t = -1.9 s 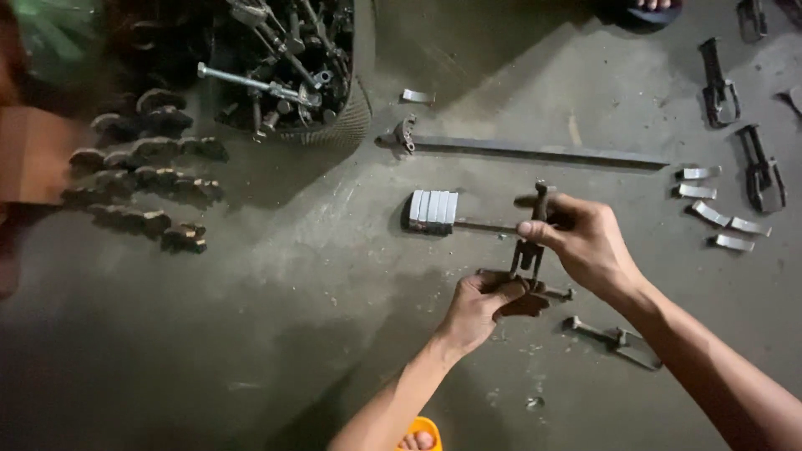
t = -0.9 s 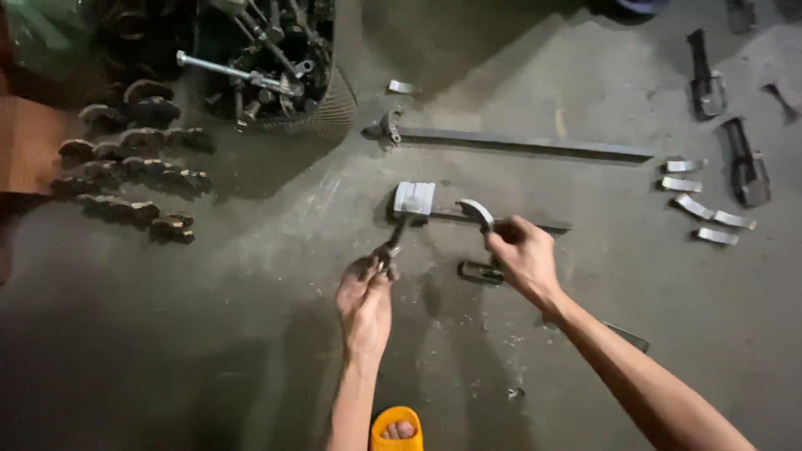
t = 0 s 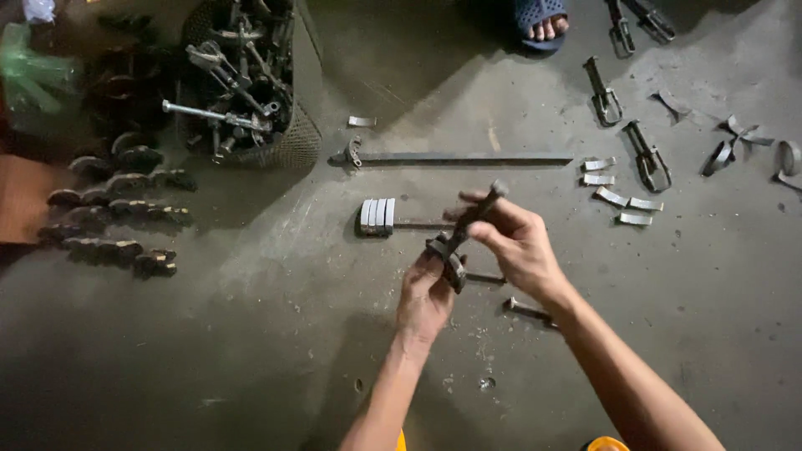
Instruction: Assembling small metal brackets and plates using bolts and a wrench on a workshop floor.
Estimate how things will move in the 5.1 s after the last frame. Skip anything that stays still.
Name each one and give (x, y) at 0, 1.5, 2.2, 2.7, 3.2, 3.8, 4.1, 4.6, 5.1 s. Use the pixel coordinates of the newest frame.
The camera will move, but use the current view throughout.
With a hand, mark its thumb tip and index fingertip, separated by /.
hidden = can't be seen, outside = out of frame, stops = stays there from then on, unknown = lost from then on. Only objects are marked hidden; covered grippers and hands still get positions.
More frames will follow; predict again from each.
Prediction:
dark long-bolt clamp: (466, 225) (471, 252) (506, 270) (530, 282) (525, 277) (453, 259) (436, 272) (498, 241) (498, 245)
curved cast metal bracket: (447, 263) (450, 269) (453, 278) (464, 280) (479, 283) (453, 278) (442, 295) (483, 265) (468, 263)
curved light grey pad: (444, 254) (453, 267) (438, 268) (452, 271) (465, 270) hidden hidden hidden hidden
short bent metal strip: (645, 204) hidden (472, 294) (463, 275) (474, 275) (462, 281) (448, 297) (494, 268) hidden
long curved metal strip: (718, 158) (718, 158) (718, 158) (718, 158) (718, 158) (718, 158) (750, 169) (526, 275) (459, 256)
left hand: (437, 260)/(446, 244) (431, 266)/(440, 258) (440, 286)/(451, 262) (461, 287)/(465, 263) (466, 275)/(478, 266) (436, 264)/(447, 251) (424, 276)/(435, 263) (463, 264)/(474, 252) (452, 265)/(471, 259)
right hand: (474, 221)/(470, 198) (655, 208)/(656, 204) (489, 306)/(498, 286) (492, 303)/(497, 287) (506, 285)/(519, 251) (741, 183)/(747, 180) (728, 182)/(743, 187) (546, 297)/(558, 282) (487, 286)/(491, 265)

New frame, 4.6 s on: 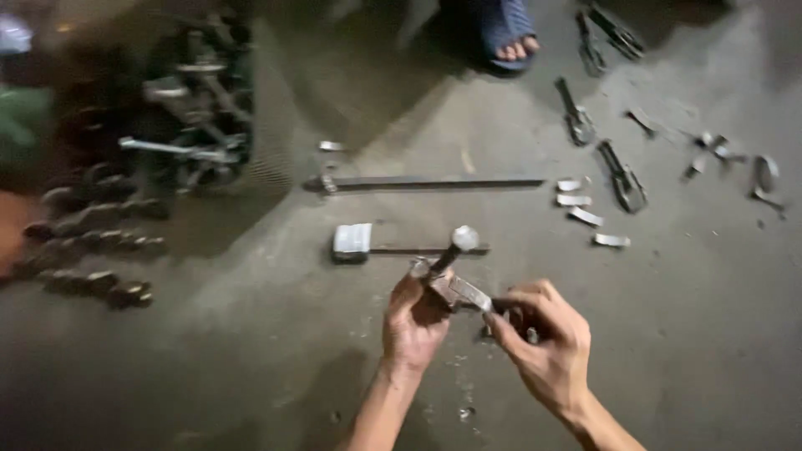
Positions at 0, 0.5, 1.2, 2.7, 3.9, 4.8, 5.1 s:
dark long-bolt clamp: (449, 258) (438, 265) (432, 286) (472, 318) (469, 318) (482, 317) (437, 338)
curved cast metal bracket: (434, 283) (412, 282) (415, 288) (425, 304) (439, 294) (461, 289) (440, 289)
long curved metal strip: (471, 294) (408, 271) (411, 272) hidden hidden hidden hidden
left hand: (412, 282)/(425, 269) (395, 285)/(416, 278) (394, 290)/(420, 270) (445, 316)/(439, 299) (438, 314)/(433, 286) (462, 308)/(440, 261) (430, 296)/(437, 283)
right hand: (491, 317)/(504, 301) (425, 307)/(427, 286) (416, 291)/(421, 281) (499, 320)/(506, 340) (481, 334)/(493, 333) (500, 336)/(496, 366) (447, 356)/(425, 391)

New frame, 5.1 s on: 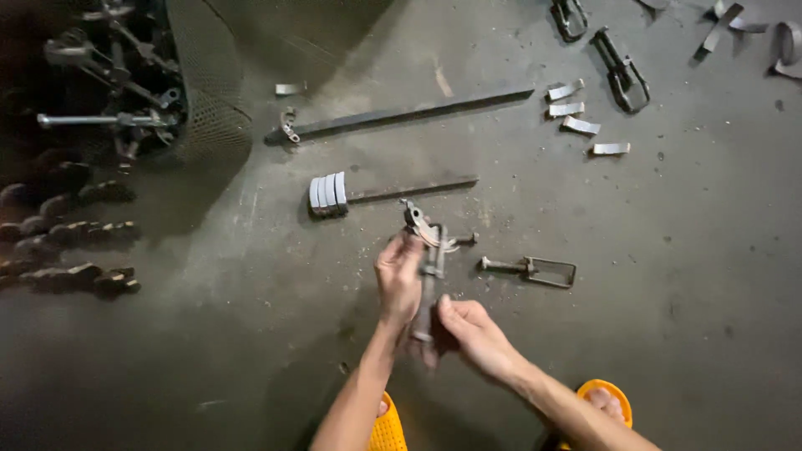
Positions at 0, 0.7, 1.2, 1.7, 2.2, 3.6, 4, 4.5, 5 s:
dark long-bolt clamp: (430, 282) (384, 307) (404, 329) (416, 318) (469, 269) (444, 287) (440, 296) (381, 292) (472, 326)
curved cast metal bracket: (426, 229) (429, 283) (456, 306) (453, 280) (440, 244) (424, 264) (425, 271) (369, 284) (450, 300)
bolt clamp with narrow loop: (456, 242) (456, 242) (456, 242) (456, 242) (456, 242) (456, 242) (456, 242) (427, 227) (480, 338)
bolt clamp with wide loop: (529, 268) (568, 306) (511, 302) (580, 254) (552, 257) stops
left hand: (417, 239)/(424, 224) (403, 258)/(440, 267) (428, 278)/(465, 282) (426, 267)/(451, 263) (437, 277)/(404, 224) (420, 285)/(414, 268) (420, 289)/(413, 265) (390, 295)/(379, 286) (444, 324)/(444, 304)
right hand: (441, 300)/(424, 338) (576, 288)/(564, 262) (566, 300)/(541, 267) (565, 263)/(569, 252) (473, 294)/(477, 294) (459, 297)/(470, 307) (454, 305)/(462, 322) (422, 238)/(420, 220) (507, 366)/(455, 342)

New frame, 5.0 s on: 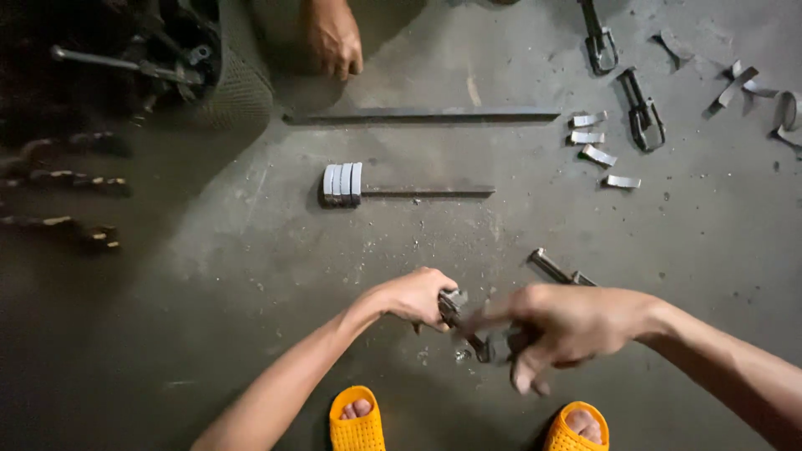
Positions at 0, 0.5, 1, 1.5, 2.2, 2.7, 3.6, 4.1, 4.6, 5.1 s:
dark long-bolt clamp: (470, 335) (462, 318) (473, 284) (458, 268) (438, 253) (410, 262) (439, 302) (453, 318) (458, 319) (456, 328)
curved cast metal bracket: (451, 306) (454, 302) (460, 265) (420, 238) (422, 221) (425, 249) (458, 300) (468, 322) (471, 318) (471, 325)
bolt clamp with narrow loop: (508, 345) (495, 355) (505, 295) (553, 275) (470, 326) (503, 307) stops
bolt clamp with wide loop: (564, 272) (564, 272) (564, 272) (564, 272) (564, 272) (566, 284) (734, 361) (550, 317) outside (535, 329)
left hand: (443, 329)/(444, 309) (458, 328)/(450, 303) (477, 281)/(457, 272) (419, 263)/(413, 226) (434, 267)/(443, 260) (404, 276)/(399, 262) (423, 301)/(417, 300) (429, 311)/(429, 311) stops
right hand: (519, 376)/(467, 347) (504, 390)/(492, 371) (505, 316)/(495, 301) (526, 296)/(521, 261) (467, 276)/(454, 296) (567, 290)/(585, 282) (591, 305)/(583, 285) (592, 325)/(585, 286) (587, 328)/(579, 305) (553, 341)/(543, 315)

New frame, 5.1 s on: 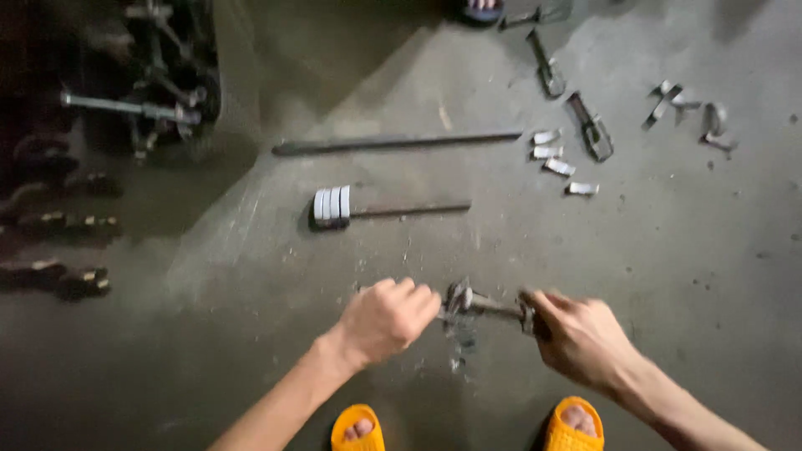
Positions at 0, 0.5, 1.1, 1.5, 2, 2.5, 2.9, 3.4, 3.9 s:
dark long-bolt clamp: (445, 317) (440, 319) (442, 317) (411, 278) (397, 277) (412, 304) stops
curved cast metal bracket: (459, 313) (454, 318) (454, 316) (435, 267) (410, 242) (439, 289) (436, 282) (436, 289) (442, 289)
bolt clamp with wide loop: (516, 312) (593, 312) (654, 386) (630, 293) (531, 281) (538, 299) (496, 281) (552, 294) (644, 336)
left hand: (424, 307)/(422, 304) (418, 317)/(418, 314) (418, 313)/(423, 303) (414, 284)/(411, 282) (398, 265)/(401, 289) (420, 312)/(408, 325) (424, 310)/(402, 316) (421, 319)/(401, 325) (426, 318)/(405, 323)
right hand: (534, 322)/(522, 299) (610, 341)/(593, 302) (573, 318)/(570, 287) (580, 287)/(582, 285) (513, 300)/(506, 291) (534, 273)/(509, 256) (524, 289)/(498, 258) (578, 292)/(563, 261) (555, 283)/(547, 265)

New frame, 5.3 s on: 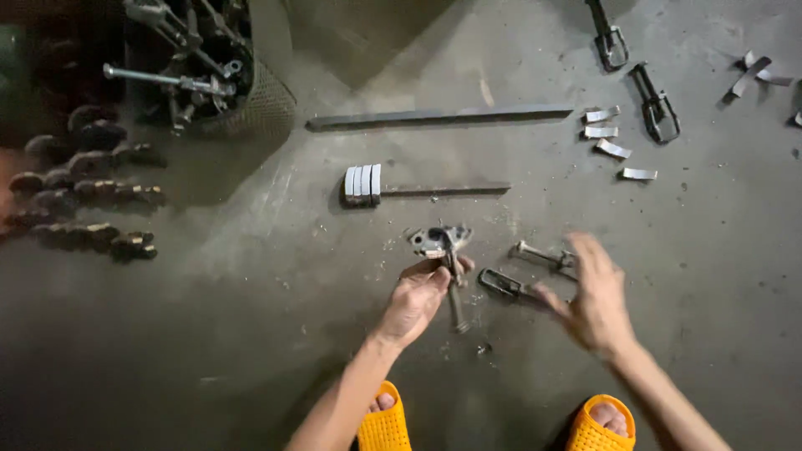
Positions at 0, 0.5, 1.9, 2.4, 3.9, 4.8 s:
dark long-bolt clamp: (454, 282) (505, 264) (462, 299) (483, 338) (480, 264) (444, 248)
curved cast metal bracket: (440, 239) (475, 236) (454, 282) (478, 323) (461, 238) (304, 118)
bolt clamp with narrow loop: (514, 289) (514, 289) (583, 285) (505, 355) (510, 291) hidden
left hand: (444, 276)/(460, 271) (436, 271)/(417, 239) (467, 306)/(464, 290) (478, 353)/(477, 333) (460, 270)/(434, 218) (305, 147)/(305, 166)
right hand: (547, 288)/(573, 244) (519, 291)/(521, 286) (574, 273)/(557, 269) (522, 399)/(512, 384) (494, 286)/(502, 278) (444, 257)/(446, 235)

